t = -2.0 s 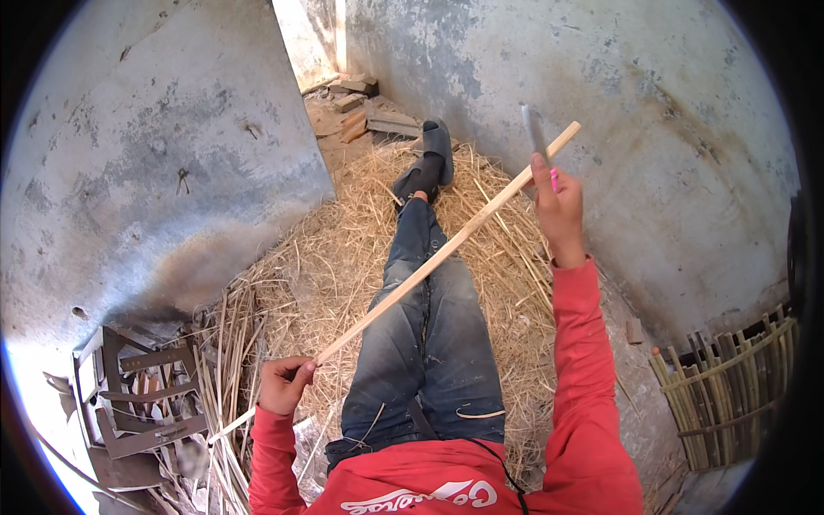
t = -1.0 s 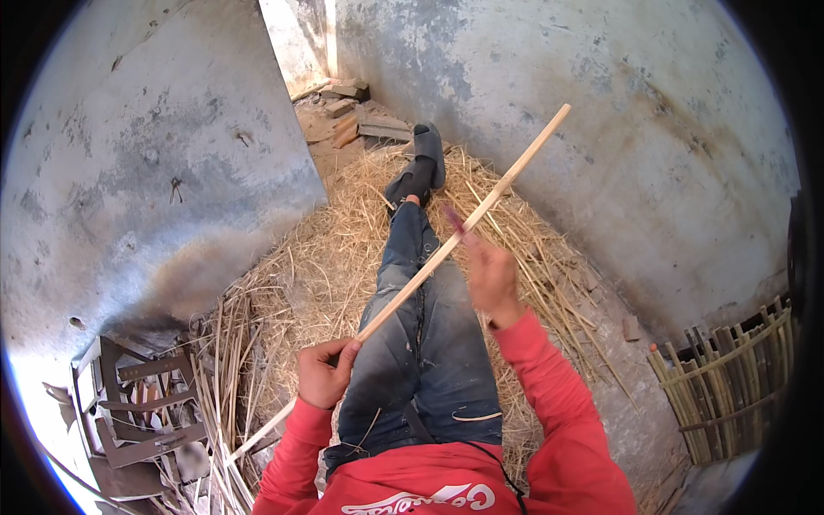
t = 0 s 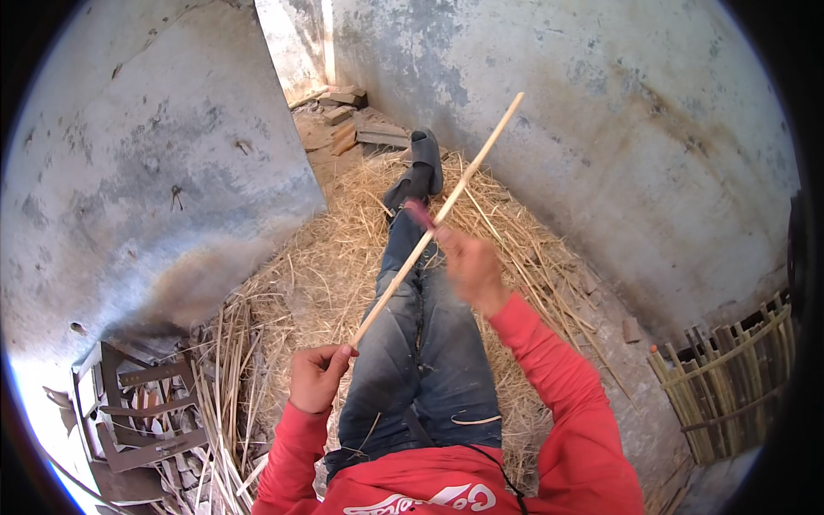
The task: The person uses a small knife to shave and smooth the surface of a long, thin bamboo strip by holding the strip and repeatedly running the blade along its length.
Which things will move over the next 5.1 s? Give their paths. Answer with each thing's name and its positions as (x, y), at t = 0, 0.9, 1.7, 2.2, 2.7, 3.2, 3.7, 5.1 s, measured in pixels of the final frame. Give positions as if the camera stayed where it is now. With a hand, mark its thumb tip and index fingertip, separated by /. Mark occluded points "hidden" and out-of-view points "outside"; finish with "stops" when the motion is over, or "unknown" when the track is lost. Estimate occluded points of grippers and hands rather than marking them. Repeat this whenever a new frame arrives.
long thin bamboo strip: (400, 276) (395, 280) (403, 291) (403, 282) (390, 275) (391, 269) (388, 271) (381, 272)
small knife with pink handle: (433, 229) (408, 276) (453, 219) (464, 203) (454, 190) (453, 184) (457, 179) (414, 242)
left hand: (350, 350)/(355, 358) (347, 344)/(360, 360) (356, 353)/(367, 364) (351, 347)/(363, 358) (350, 337)/(356, 342) (353, 333)/(355, 331) (352, 338)/(351, 333) (349, 345)/(352, 347)
right hand: (441, 231)/(449, 254) (406, 274)/(419, 289) (458, 223)/(462, 249) (462, 206)/(462, 230) (451, 198)/(440, 208) (457, 188)/(455, 208) (452, 190)/(452, 216) (403, 245)/(430, 255)

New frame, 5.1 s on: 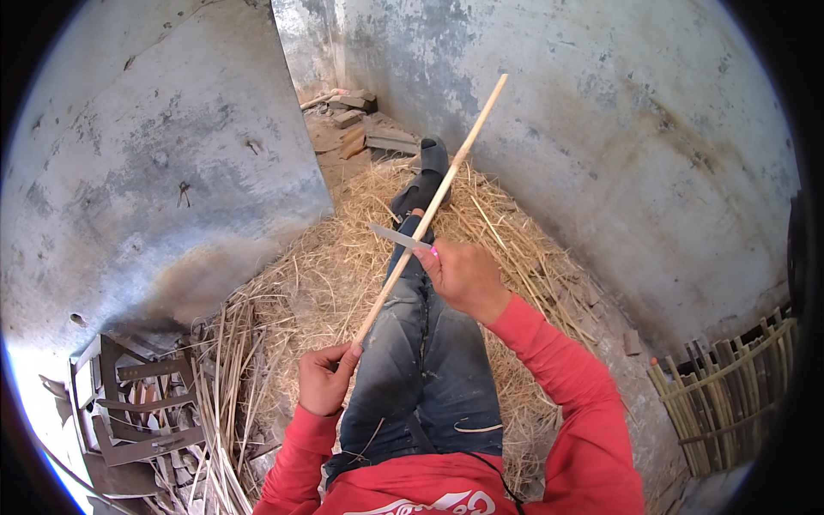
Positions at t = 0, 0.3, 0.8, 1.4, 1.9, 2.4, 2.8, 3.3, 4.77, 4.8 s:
long thin bamboo strip: (393, 278) (403, 297) (379, 288) (398, 297) (390, 295) (429, 278) (418, 298) (420, 303) (411, 303) (410, 303)
small knife with pink handle: (427, 250) (524, 147) (402, 302) (524, 162) (480, 209) (542, 193) (476, 249) (485, 243) (478, 229) (481, 226)
left hand: (358, 350)/(361, 352) (350, 372)/(351, 371) (336, 371)/(339, 369) (337, 388)/(340, 389) (346, 373)/(350, 372) (335, 375)/(332, 367) (323, 373)/(325, 382) (328, 381)/(331, 391) (337, 370)/(342, 383) (337, 370)/(342, 383)
right hand: (418, 253)/(442, 264) (523, 152)/(521, 172) (401, 300)/(424, 302) (500, 170)/(513, 190) (450, 206)/(460, 221) (516, 188)/(508, 204) (481, 245)/(479, 255) (484, 244)/(487, 263) (472, 238)/(470, 252) (479, 232)/(477, 246)

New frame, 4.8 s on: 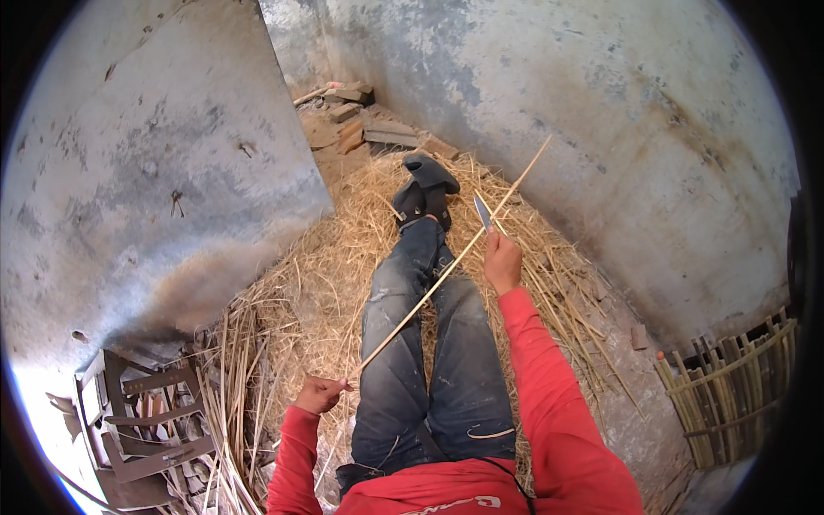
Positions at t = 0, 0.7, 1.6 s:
small knife with pink handle: (489, 227) (414, 304) (493, 236)
left hand: (344, 380)/(350, 391) (358, 363)/(364, 379) (365, 367)/(370, 387)
right hand: (487, 233)/(485, 247) (416, 311)/(420, 315) (496, 238)/(492, 254)

